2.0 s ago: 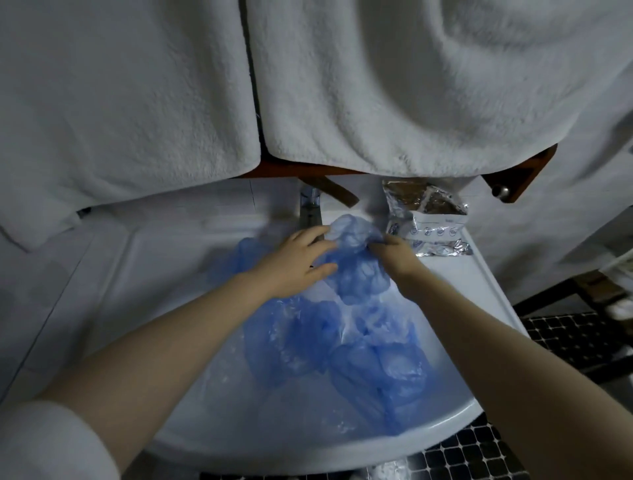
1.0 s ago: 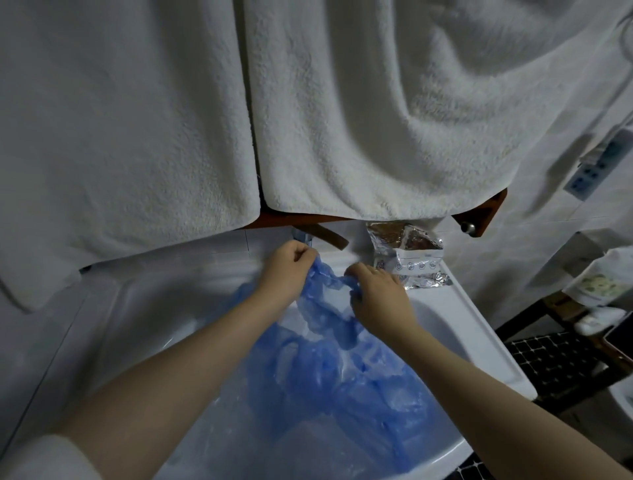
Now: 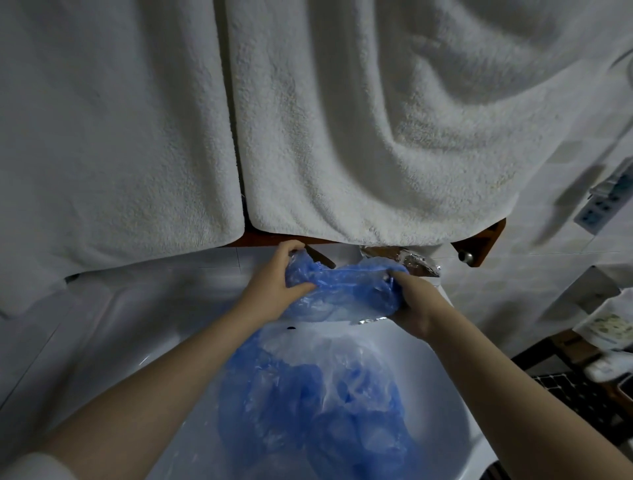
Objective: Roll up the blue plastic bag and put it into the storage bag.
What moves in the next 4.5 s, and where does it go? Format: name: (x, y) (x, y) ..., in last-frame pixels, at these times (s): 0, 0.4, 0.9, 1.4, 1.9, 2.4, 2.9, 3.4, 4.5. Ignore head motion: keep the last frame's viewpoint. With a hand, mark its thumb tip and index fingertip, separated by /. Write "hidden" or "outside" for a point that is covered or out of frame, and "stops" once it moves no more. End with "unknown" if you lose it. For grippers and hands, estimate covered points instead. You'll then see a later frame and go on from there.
blue plastic bag: (344, 290) (346, 292) (360, 269) (355, 277) (358, 261) (359, 275) (367, 268) (366, 266) (362, 282)
left hand: (316, 280)/(305, 246) (293, 253)/(310, 251) (299, 243)/(318, 233) (303, 259)/(311, 247) (344, 240)/(355, 240) (353, 245)/(363, 239) (335, 270)/(348, 268) (349, 274)/(355, 265) (339, 283)/(339, 277)
right hand: (383, 275)/(370, 273) (399, 296)/(379, 300) (428, 260)/(406, 245) (409, 248)/(409, 237) (340, 331)/(322, 308) (374, 284)/(361, 283) (406, 275)/(404, 277) (392, 264)/(394, 265) (400, 277)/(391, 270)

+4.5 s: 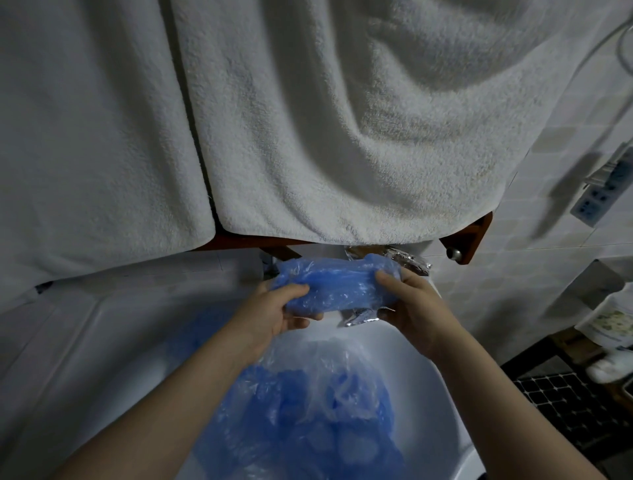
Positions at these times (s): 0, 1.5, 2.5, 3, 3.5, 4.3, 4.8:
blue plastic bag: (337, 284) (351, 295) (327, 317) (333, 297) (327, 284) (317, 290) (323, 295)
left hand: (310, 286)/(313, 279) (326, 297)/(320, 279) (323, 291)/(310, 275) (284, 274)/(302, 282) (309, 287)/(311, 274) (286, 284)/(300, 288) (319, 290)/(297, 289)
right hand: (372, 278)/(364, 270) (377, 289)/(369, 271) (321, 274)/(347, 294) (365, 274)/(363, 275) (345, 291)/(356, 280) (328, 274)/(347, 284) (345, 288)/(362, 311)

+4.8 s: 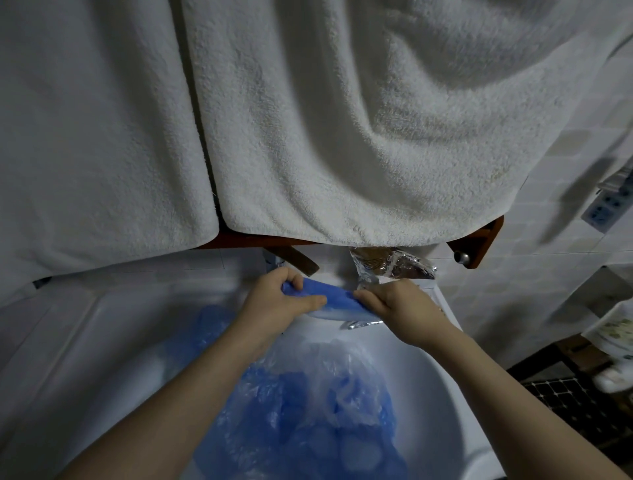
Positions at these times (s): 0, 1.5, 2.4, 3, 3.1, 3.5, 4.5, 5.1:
blue plastic bag: (329, 298) (269, 289) (264, 307) (284, 296) (285, 294) (275, 284) (296, 298) (289, 295)
left hand: (325, 293)/(302, 292) (265, 261)/(265, 259) (272, 290)/(270, 271) (288, 299)/(296, 275) (289, 296)/(299, 277) (287, 293)/(294, 272) (296, 301)/(313, 295) (283, 287)/(301, 269)
right hand: (352, 291)/(369, 315) (264, 297)/(267, 293) (298, 365)/(267, 351) (291, 312)/(300, 321) (289, 312)/(305, 318) (273, 330)/(278, 302) (299, 303)/(305, 295) (293, 298)/(295, 296)

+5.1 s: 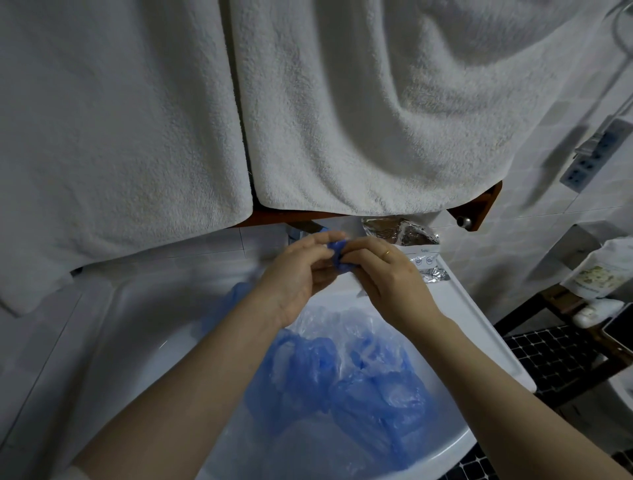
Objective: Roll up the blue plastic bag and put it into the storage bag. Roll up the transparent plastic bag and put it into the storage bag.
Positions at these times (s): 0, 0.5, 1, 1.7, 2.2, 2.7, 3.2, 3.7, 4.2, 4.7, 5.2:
blue plastic bag: (339, 256) (342, 273) (345, 268) (360, 264) (401, 251) (415, 242) (418, 244) (402, 256) (387, 268) (384, 276) (384, 276)
silver foil storage bag: (408, 244) (408, 244) (408, 244) (408, 244) (408, 244) (401, 258) (408, 264) (415, 277) (404, 245) stops
transparent plastic bag: (343, 334) (343, 334) (343, 334) (343, 334) (343, 334) (343, 334) (343, 334) (343, 334) (343, 334) (343, 334) (362, 320)
left hand: (331, 251)/(347, 234) (336, 268)/(346, 258) (351, 280)/(338, 224) (358, 264)/(358, 265) (394, 257)/(400, 253) (394, 228)/(375, 242) (388, 268)/(388, 253) (382, 251)/(389, 257) (378, 229)/(377, 233) (369, 271)/(375, 267) (368, 307)/(371, 285)
right hand: (347, 257)/(344, 258) (346, 256)/(339, 257) (349, 262)/(353, 262) (365, 260)/(356, 263) (400, 257)/(393, 250) (419, 245)/(419, 247) (420, 243)/(415, 242) (403, 256)/(400, 262) (418, 247)/(413, 249) (376, 348)/(386, 325) (374, 298)/(363, 294)

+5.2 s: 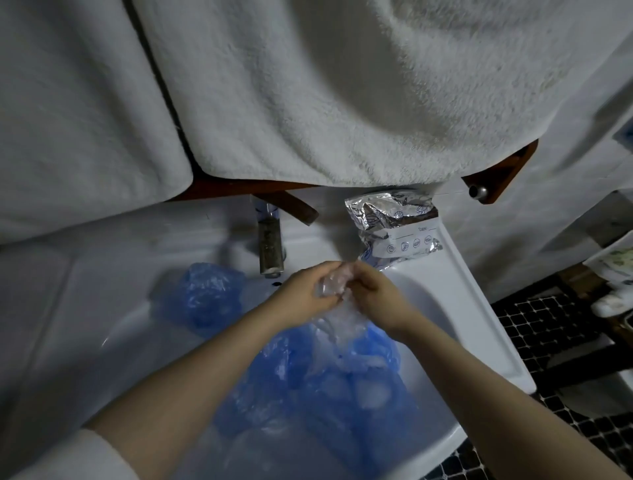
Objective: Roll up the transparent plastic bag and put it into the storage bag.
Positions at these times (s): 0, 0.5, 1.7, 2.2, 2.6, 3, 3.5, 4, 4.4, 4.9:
transparent plastic bag: (341, 307) (314, 301) (318, 315) (321, 319) (329, 286) (341, 277) (342, 274) (330, 246) (314, 229) (306, 239)
left hand: (345, 299)/(352, 272) (300, 261)/(308, 281) (284, 279)/(280, 288) (278, 310)/(262, 294) (288, 268)/(275, 282) (266, 239)/(284, 236) (266, 231)/(296, 227) (289, 234)/(320, 264) (280, 240)/(299, 240) (271, 246)/(293, 242)
right hand: (354, 288)/(339, 286) (320, 278)/(334, 247) (346, 289)/(352, 301) (377, 313)/(362, 278) (378, 250)/(359, 259) (399, 259)/(406, 284) (428, 245)/(384, 241) (318, 317)/(299, 277) (300, 349)/(286, 285) (315, 305)/(304, 309)

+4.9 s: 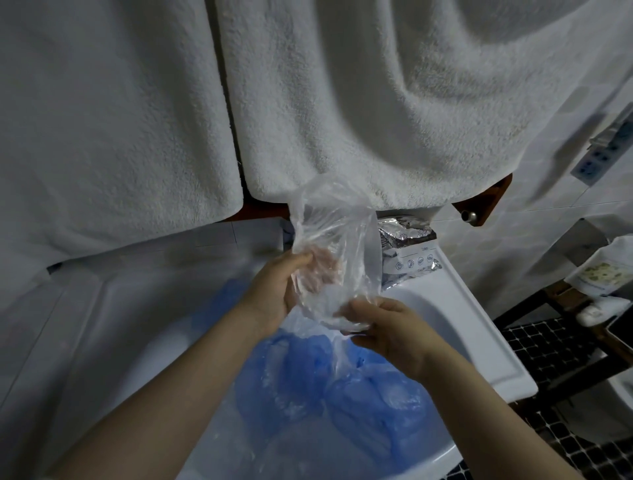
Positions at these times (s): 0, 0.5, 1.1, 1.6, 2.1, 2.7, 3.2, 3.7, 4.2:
transparent plastic bag: (335, 251) (336, 277) (343, 280) (364, 269) (374, 254) (379, 261) (370, 252) (384, 252) (387, 287)
left hand: (314, 254)/(329, 251) (301, 294)/(314, 295) (320, 287)/(324, 281) (335, 276)/(348, 263) (353, 270)/(356, 258) (361, 271)/(369, 265) (349, 272)/(360, 262) (345, 272)/(369, 266) (370, 260)/(359, 277)
right hand: (350, 302)/(340, 307) (364, 295)/(350, 302) (363, 293)/(357, 294) (385, 279)/(381, 270) (398, 265)/(388, 259) (398, 268)/(379, 287) (398, 251)/(386, 255) (434, 257)/(424, 264) (403, 254)/(420, 266)

